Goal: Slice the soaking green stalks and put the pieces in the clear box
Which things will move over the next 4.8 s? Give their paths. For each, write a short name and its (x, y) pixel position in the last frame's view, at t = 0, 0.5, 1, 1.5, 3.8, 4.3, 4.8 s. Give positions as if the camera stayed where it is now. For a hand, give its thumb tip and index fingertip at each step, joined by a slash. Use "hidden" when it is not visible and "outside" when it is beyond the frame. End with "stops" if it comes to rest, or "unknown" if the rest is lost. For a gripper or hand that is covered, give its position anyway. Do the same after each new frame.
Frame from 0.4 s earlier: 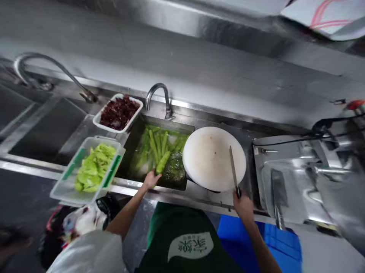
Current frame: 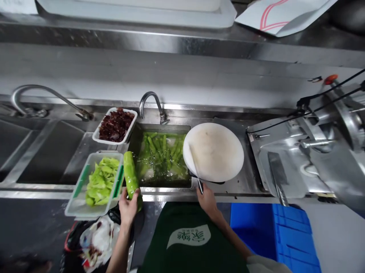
steel cleaver: (196, 167) (229, 155) (234, 151) (234, 151) (278, 192) (250, 167) (238, 168)
peeled green stalk: (132, 179) (186, 175) (226, 163) (217, 158) (231, 168) (231, 168) (231, 173)
round white cutting board: (213, 152) (213, 152) (213, 152) (213, 152) (212, 156) (218, 159) (218, 159)
left hand: (138, 187)/(134, 185) (171, 178)/(173, 167) (207, 163)/(206, 155) (210, 163)/(208, 158) (193, 139)/(191, 143) (207, 159)/(203, 155) (224, 179)/(223, 174)
right hand: (199, 186)/(199, 185) (233, 173)/(233, 174) (240, 165)/(238, 162) (239, 164)/(239, 162) (282, 210)/(281, 212) (259, 182)/(259, 182) (253, 185)/(251, 184)

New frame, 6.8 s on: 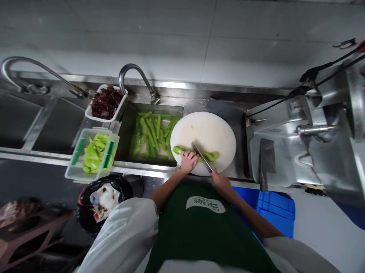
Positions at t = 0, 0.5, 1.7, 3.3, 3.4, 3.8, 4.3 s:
steel cleaver: (202, 158) (202, 163) (202, 160) (192, 158) (192, 160) (204, 158) (204, 162)
peeled green stalk: (193, 154) (192, 154) (194, 154) (194, 152) (193, 152) (197, 153) (200, 157)
left hand: (195, 159)/(198, 156) (191, 157)/(194, 155) (189, 155)/(189, 154) (183, 152)/(186, 152) (183, 153)/(186, 152) (191, 155)/(191, 150) (194, 161)/(195, 160)
right hand: (213, 178)/(213, 176) (214, 182)/(213, 181) (212, 176)/(213, 177) (203, 175)/(203, 173) (202, 173)/(201, 171) (211, 170)/(213, 173) (213, 176)/(213, 180)

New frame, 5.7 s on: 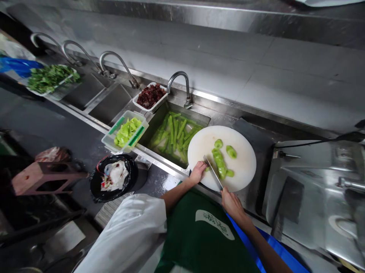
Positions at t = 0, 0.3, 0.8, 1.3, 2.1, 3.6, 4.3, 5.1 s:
left hand: (206, 168)/(209, 169) (205, 168)/(209, 169) (204, 169)/(209, 169) (204, 169)/(208, 169) (204, 169)/(208, 169) (212, 146)/(222, 149) (200, 158)/(199, 157) (211, 173)/(212, 174)

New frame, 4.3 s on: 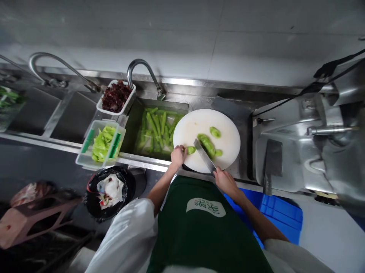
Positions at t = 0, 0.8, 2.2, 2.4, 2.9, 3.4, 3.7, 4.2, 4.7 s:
steel cleaver: (206, 156) (206, 158) (202, 156) (201, 156) (199, 154) (199, 155) (197, 154) stops
left hand: (187, 148)/(185, 147) (201, 159)/(202, 160) (198, 160)/(202, 159) (198, 160)/(201, 159) (197, 161)/(200, 159) (197, 161)/(199, 160) (195, 161)/(199, 160) stops
right hand: (215, 173)/(216, 174) (217, 178)/(216, 177) (212, 174)/(212, 174) (211, 174)/(211, 173) (209, 172)/(209, 172) (207, 171)/(207, 172) (206, 171)/(207, 171) stops

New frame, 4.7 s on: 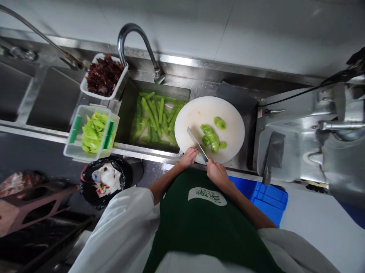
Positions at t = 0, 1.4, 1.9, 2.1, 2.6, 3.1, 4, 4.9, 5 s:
steel cleaver: (198, 145) (199, 153) (201, 149) (200, 151) (207, 145) (202, 146) (199, 144) (193, 141) (194, 141)
left hand: (196, 155)/(201, 152) (193, 123)/(191, 117) (191, 146)/(190, 143) (192, 147)/(193, 148) (189, 147)/(190, 147) (197, 148)/(198, 149) stops
right hand: (207, 163)/(207, 162) (211, 168)/(211, 169) (211, 168)/(211, 168) (210, 169)/(210, 168) (215, 164)/(215, 164) (212, 164)/(212, 164) (209, 161)/(210, 163) (205, 159)/(205, 159) (205, 159)/(205, 159)

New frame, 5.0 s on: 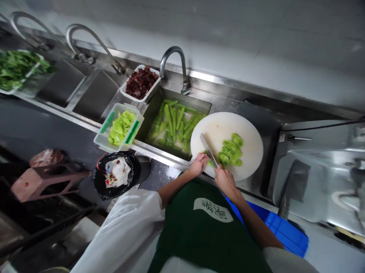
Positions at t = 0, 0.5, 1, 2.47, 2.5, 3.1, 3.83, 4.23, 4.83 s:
steel cleaver: (209, 152) (207, 150) (208, 153) (207, 150) (207, 150) (213, 144) (204, 159) (216, 155) (214, 155)
left hand: (209, 160)/(211, 160) (207, 160)/(210, 160) (205, 160)/(208, 160) (204, 161)/(208, 160) (204, 161)/(208, 160) (203, 155)/(205, 155) (225, 140)/(232, 133) (207, 149)/(203, 142) (210, 157)/(212, 158)
right hand: (217, 172)/(217, 172) (216, 172)/(215, 172) (215, 171)/(214, 170) (213, 168)/(213, 169) (214, 169)/(214, 170) (218, 162)/(219, 163) (213, 173)/(212, 174) (219, 175)/(219, 174) (220, 175)/(219, 173)

